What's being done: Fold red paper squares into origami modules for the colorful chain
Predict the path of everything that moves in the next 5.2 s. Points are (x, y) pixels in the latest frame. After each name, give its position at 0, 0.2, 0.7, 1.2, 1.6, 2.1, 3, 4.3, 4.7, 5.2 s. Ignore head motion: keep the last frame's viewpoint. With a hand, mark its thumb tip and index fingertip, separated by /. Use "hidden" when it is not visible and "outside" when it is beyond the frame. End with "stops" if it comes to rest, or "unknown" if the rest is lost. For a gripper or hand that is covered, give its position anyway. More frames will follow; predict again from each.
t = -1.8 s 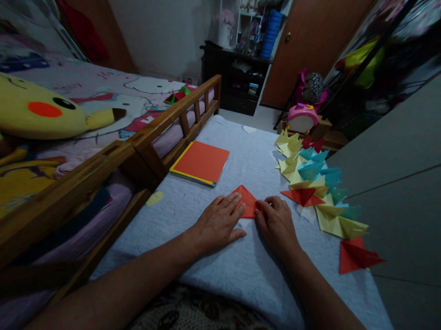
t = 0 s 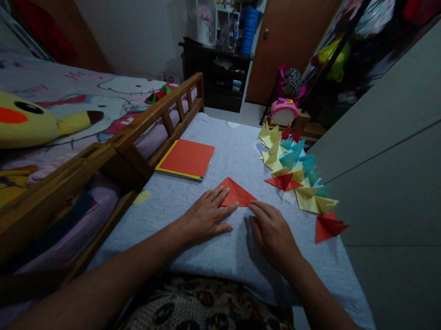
red origami paper: (234, 194) (234, 194) (229, 193) (230, 194) (228, 194) (229, 194) (242, 186) (234, 208) stops
left hand: (231, 229)/(237, 205) (232, 229)/(236, 204) (201, 228)/(204, 209) (205, 220)/(209, 205) (200, 222)/(202, 210) (196, 216)/(195, 206) (219, 180)/(212, 178) (223, 211)/(226, 186) (221, 204)/(224, 193) (221, 200)/(223, 184)
right hand: (254, 217)/(246, 208) (242, 216)/(233, 208) (232, 218)/(220, 204) (211, 228)/(213, 204) (236, 224)/(237, 208) (262, 218)/(263, 216) (267, 197)/(268, 182) (246, 206)/(238, 200) (259, 204)/(258, 192) (254, 205)/(251, 196)

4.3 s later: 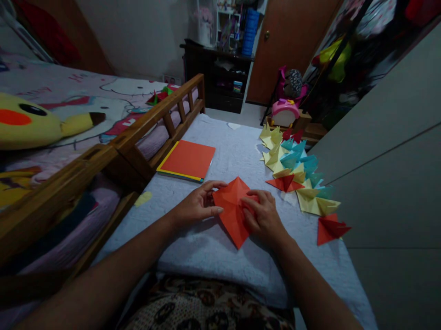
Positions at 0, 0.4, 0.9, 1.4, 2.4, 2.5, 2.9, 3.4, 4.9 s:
red origami paper: (236, 209) (238, 208) (237, 207) (243, 210) (246, 216) (246, 217) (242, 213) (235, 206) (231, 202)
left hand: (224, 212)/(227, 188) (222, 205)/(225, 194) (222, 201)/(224, 185) (232, 201)/(238, 198) (243, 202)/(248, 203) (245, 203)/(248, 203) (243, 193)/(240, 196) (238, 192)/(237, 193) (224, 242)/(230, 214)
right hand: (247, 208)/(240, 201) (260, 206)/(260, 193) (255, 206)/(253, 198) (257, 205)/(253, 206) (254, 204)/(254, 204) (254, 204)/(253, 204) (259, 204)/(255, 199) (246, 212)/(244, 205) (237, 220)/(225, 211)

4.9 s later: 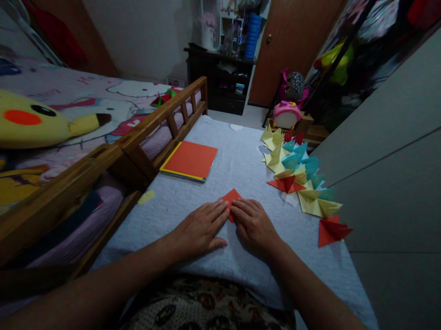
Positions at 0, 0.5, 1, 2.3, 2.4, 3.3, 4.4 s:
red origami paper: (232, 202) (232, 202) (233, 202) (232, 203) (230, 201) (233, 202) (245, 192)
left hand: (225, 241)/(231, 213) (223, 249)/(234, 218) (224, 249)/(234, 223) (223, 245)/(233, 225) (224, 242)/(232, 227) (230, 209)/(225, 196) (243, 200)/(242, 196)
right hand: (238, 220)/(226, 211) (243, 228)/(232, 214) (242, 234)/(236, 214) (246, 219)/(244, 207) (232, 230)/(227, 212) (240, 208)/(243, 203) (251, 197)/(250, 197)

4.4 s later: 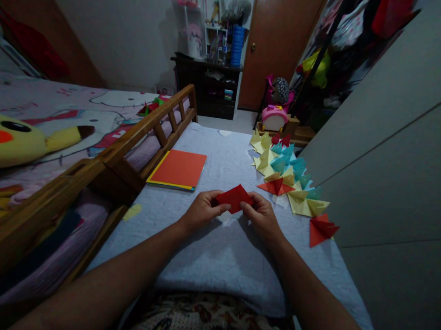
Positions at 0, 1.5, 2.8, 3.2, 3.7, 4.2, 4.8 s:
red origami paper: (235, 198) (231, 195) (229, 193) (228, 193) stops
left hand: (232, 207)/(232, 203) (227, 207)/(227, 184) (227, 205)/(231, 196) (227, 205)/(231, 195) (228, 207)/(232, 201) (226, 207)/(233, 193) (229, 209)/(232, 197)
right hand: (240, 203)/(240, 203) (241, 205)/(241, 191) (244, 202)/(249, 193) (243, 202)/(243, 191) (243, 203)/(242, 195) stops

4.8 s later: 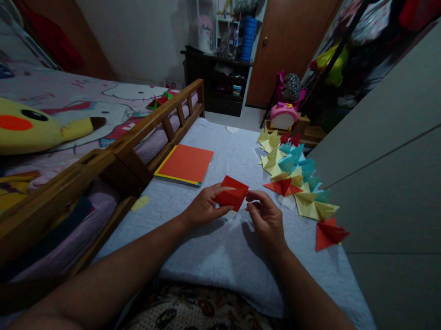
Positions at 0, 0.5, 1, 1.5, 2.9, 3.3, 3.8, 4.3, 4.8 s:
left hand: (234, 207)/(238, 194) (236, 214)/(241, 196) (236, 217)/(239, 204) (234, 214)/(235, 201) (233, 209)/(237, 208) (233, 211)/(236, 202) (233, 208)/(237, 207) (234, 203)/(234, 200) (238, 205)/(233, 179)
right hand: (249, 204)/(247, 194) (242, 211)/(241, 196) (244, 210)/(249, 188) (247, 208)/(244, 194) (245, 210)/(243, 200) (243, 210)/(237, 205) (243, 209)/(239, 205) (243, 208)/(241, 204) (242, 205)/(246, 202)

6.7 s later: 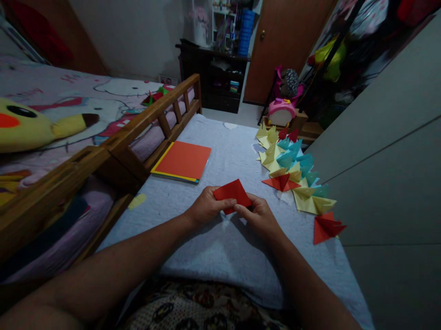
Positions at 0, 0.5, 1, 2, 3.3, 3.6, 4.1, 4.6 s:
left hand: (239, 202)/(234, 203) (233, 198)/(230, 187) (232, 201)/(230, 195) (231, 201)/(235, 198) (231, 198)/(231, 195) (231, 198)/(231, 194) (232, 199)/(232, 195) (232, 203)/(235, 196)
right hand: (234, 205)/(231, 205) (237, 206)/(237, 209) (241, 205)/(241, 191) (244, 206)/(240, 195) (250, 197)/(247, 193) (250, 197)/(245, 191) (250, 199)/(245, 191) (247, 202)/(242, 193)

